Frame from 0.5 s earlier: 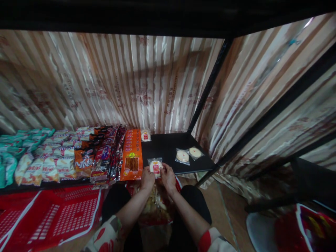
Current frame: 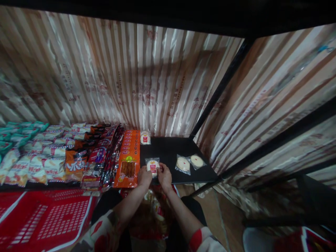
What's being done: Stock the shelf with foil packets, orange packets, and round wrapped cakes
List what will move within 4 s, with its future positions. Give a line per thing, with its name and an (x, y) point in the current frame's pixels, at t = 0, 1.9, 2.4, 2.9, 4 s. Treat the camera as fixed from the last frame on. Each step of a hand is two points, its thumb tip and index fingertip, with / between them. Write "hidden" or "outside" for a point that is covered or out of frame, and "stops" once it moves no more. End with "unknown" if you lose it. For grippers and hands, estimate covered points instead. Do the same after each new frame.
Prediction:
round wrapped cake with red label: (153, 167) (147, 144) (146, 142) stops
left hand: (149, 172)/(149, 169) (148, 150)/(147, 148) (148, 148)/(147, 146) (149, 146)/(147, 145) (149, 146)/(148, 144)
right hand: (159, 168)/(159, 164) (152, 147)/(151, 145) (151, 145)/(150, 143) stops

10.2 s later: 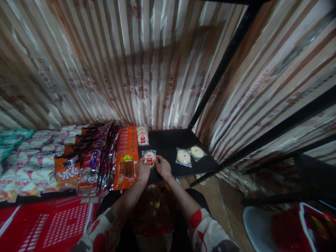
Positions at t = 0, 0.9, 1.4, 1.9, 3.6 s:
round wrapped cake with red label: (149, 159) (145, 146) (144, 143) stops
left hand: (147, 164)/(146, 158) (146, 154)/(146, 149) (145, 152)/(145, 147) unknown
right hand: (155, 160)/(154, 159) (150, 147)/(150, 145) (149, 144)/(149, 142) (149, 143)/(149, 142) (152, 151)/(152, 147)

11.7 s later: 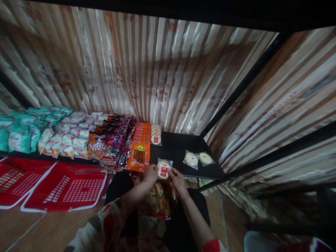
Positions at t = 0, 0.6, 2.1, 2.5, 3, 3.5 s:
round wrapped cake with red label: (164, 169) (161, 162) (157, 148) (157, 148) stops
left hand: (158, 168)/(159, 171) (157, 161)/(156, 163) (157, 153)/(157, 148) (157, 152)/(156, 146) stops
right hand: (168, 168)/(165, 168) (164, 159)/(164, 159) (162, 146)/(161, 146) (161, 145)/(161, 144) stops

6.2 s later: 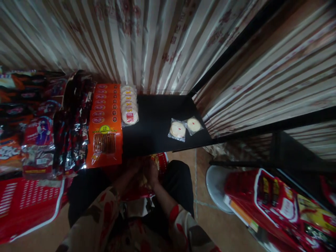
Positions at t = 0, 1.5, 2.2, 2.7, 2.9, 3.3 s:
round wrapped cake with red label: hidden hidden (138, 174) (140, 175) (142, 178) (145, 179)

